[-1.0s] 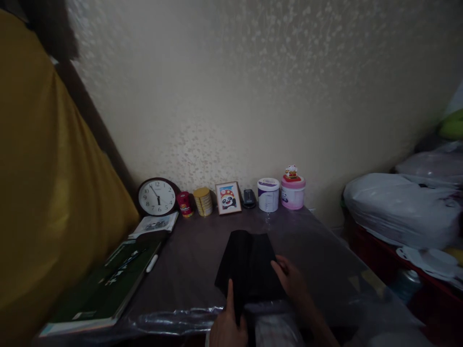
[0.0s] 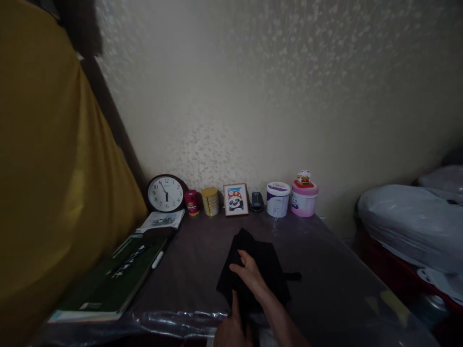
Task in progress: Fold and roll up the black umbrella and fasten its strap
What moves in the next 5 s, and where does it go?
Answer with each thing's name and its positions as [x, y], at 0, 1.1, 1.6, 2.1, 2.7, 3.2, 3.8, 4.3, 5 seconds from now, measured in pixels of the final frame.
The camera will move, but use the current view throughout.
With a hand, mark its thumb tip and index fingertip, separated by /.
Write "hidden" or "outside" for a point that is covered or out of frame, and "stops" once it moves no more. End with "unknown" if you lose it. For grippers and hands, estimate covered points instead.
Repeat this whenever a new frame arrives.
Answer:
left hand: [243, 328]/[232, 290] [253, 297]/[250, 280] [249, 295]/[250, 276] [250, 296]/[250, 278] [248, 297]/[248, 277] [244, 298]/[243, 277] [244, 298]/[244, 277] [246, 299]/[246, 283] [241, 310]/[244, 281]
right hand: [233, 266]/[233, 250] [233, 268]/[229, 272] [236, 255]/[231, 253] [228, 257]/[225, 261] [282, 262]/[278, 259] [276, 270]/[276, 267] [262, 256]/[264, 246] [245, 255]/[247, 242] [226, 262]/[232, 242]

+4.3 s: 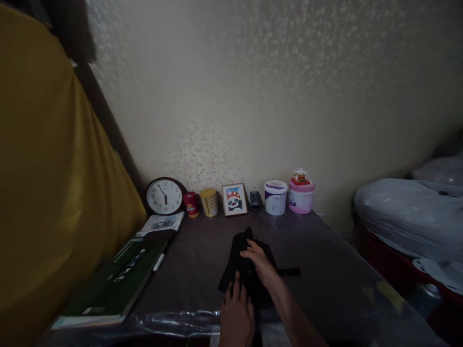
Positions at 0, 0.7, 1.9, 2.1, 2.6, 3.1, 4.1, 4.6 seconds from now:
left hand: [246, 296]/[246, 281] [242, 307]/[245, 279] [239, 311]/[237, 288] [240, 308]/[237, 288] [233, 287]/[236, 278] [248, 284]/[238, 268] [250, 300]/[238, 269] [248, 295]/[239, 269]
right hand: [245, 253]/[246, 240] [226, 261]/[231, 241] [236, 247]/[233, 240] [233, 266]/[226, 269] [233, 294]/[223, 293] [255, 296]/[250, 303] [265, 253]/[260, 245] [275, 304]/[271, 305]

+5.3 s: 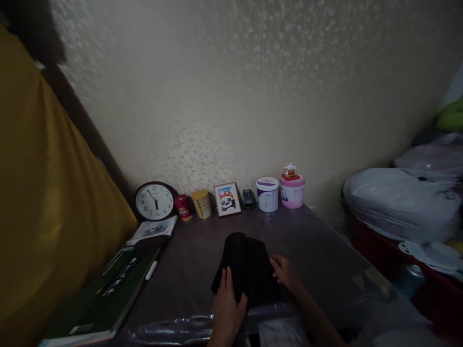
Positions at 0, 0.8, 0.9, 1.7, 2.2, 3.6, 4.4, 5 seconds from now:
left hand: [239, 294]/[227, 269] [237, 293]/[225, 269] [236, 293]/[225, 269] [238, 299]/[233, 283] [236, 305]/[225, 278] [231, 309]/[225, 290] [230, 301]/[219, 272] [228, 309]/[224, 293]
right hand: [271, 259]/[269, 259] [257, 249]/[255, 246] [253, 246]/[251, 241] [222, 250]/[227, 239] [221, 254]/[224, 245] [225, 281]/[216, 281] unknown

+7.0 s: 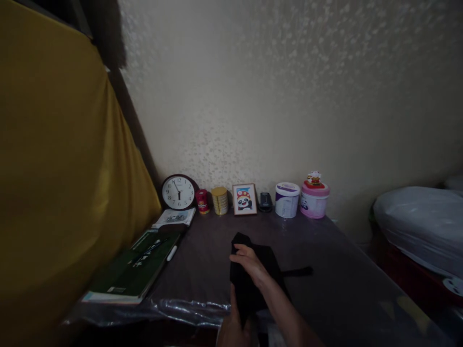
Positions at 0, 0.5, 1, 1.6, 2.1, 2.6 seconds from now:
right hand: [232, 257]/[234, 246] [226, 263]/[229, 251] [224, 262]/[227, 252] [239, 267]/[232, 264] [228, 262]/[225, 264] [266, 263]/[262, 258]

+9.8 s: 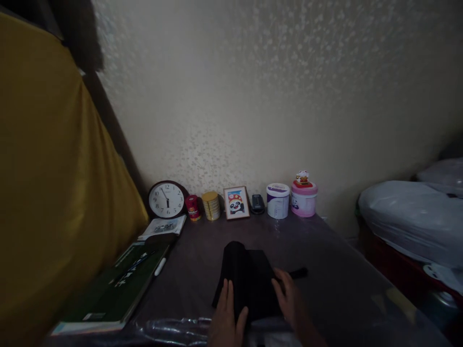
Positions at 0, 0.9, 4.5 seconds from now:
right hand: [276, 281]/[273, 273] [251, 277]/[252, 262] unknown

